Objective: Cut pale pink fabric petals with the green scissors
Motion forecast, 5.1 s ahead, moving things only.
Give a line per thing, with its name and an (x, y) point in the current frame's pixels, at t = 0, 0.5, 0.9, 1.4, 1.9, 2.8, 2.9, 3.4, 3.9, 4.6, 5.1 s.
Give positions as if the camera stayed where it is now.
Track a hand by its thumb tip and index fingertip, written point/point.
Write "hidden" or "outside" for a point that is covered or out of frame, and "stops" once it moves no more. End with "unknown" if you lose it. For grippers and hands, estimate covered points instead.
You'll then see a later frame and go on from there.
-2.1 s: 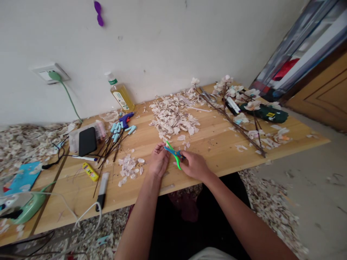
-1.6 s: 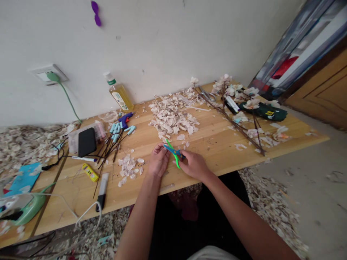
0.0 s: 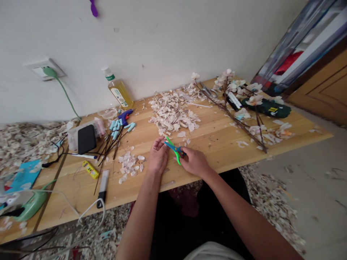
green and blue scissors: (176, 149) (176, 149) (176, 150) (176, 149) (177, 150) (177, 150) (177, 150) (181, 145) (202, 136) (202, 137) (187, 140)
pale pink fabric petal: (165, 141) (165, 142) (165, 142) (166, 142) (166, 142) (166, 142) (166, 142) (168, 143) (144, 156) hidden hidden
left hand: (169, 144)/(163, 139) (169, 144)/(165, 143) (168, 144)/(164, 141) (169, 144)/(165, 142) (169, 144)/(166, 142) (169, 144)/(165, 142) (169, 144)/(165, 141) (169, 144)/(165, 141) (145, 156)/(141, 154) (164, 138)/(164, 133) (169, 137)/(168, 134)
right hand: (177, 157)/(179, 155) (177, 157)/(180, 155) (177, 158)/(180, 155) (177, 157)/(180, 156) (177, 158)/(180, 156) (178, 157)/(180, 155) (178, 156)/(180, 156) (181, 152)/(181, 151) (195, 142)/(193, 143) (197, 142)/(195, 144) (186, 147)/(185, 144)

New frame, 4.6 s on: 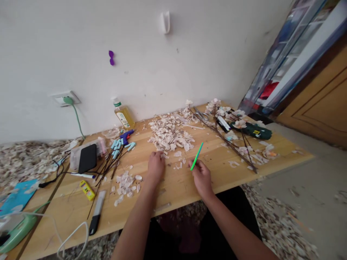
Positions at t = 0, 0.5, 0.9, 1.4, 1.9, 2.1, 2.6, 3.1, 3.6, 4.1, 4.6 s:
green and blue scissors: (197, 157) (184, 159) (177, 163) (174, 165) (175, 164) (176, 164) (176, 164) (177, 166) (179, 168) (176, 166) (174, 165)
pale pink fabric petal: (163, 154) (164, 158) (162, 161) (158, 159) (165, 160) (165, 160) (165, 159) (163, 158) stops
left hand: (163, 157)/(163, 152) (167, 156)/(167, 153) (163, 157)/(161, 157) (158, 155)/(156, 157) (167, 158)/(166, 157) (169, 160)/(168, 158) (169, 161)/(170, 162) (165, 159)/(164, 157) (161, 157)/(159, 157) stops
right hand: (192, 161)/(191, 163) (183, 166)/(182, 163) (181, 171)/(181, 161) (179, 172)/(178, 163) (181, 171)/(179, 163) (181, 170)/(180, 163) (182, 171)/(179, 167) (180, 173)/(179, 163) (180, 175)/(179, 169) (180, 173)/(179, 168) (177, 173)/(177, 169)

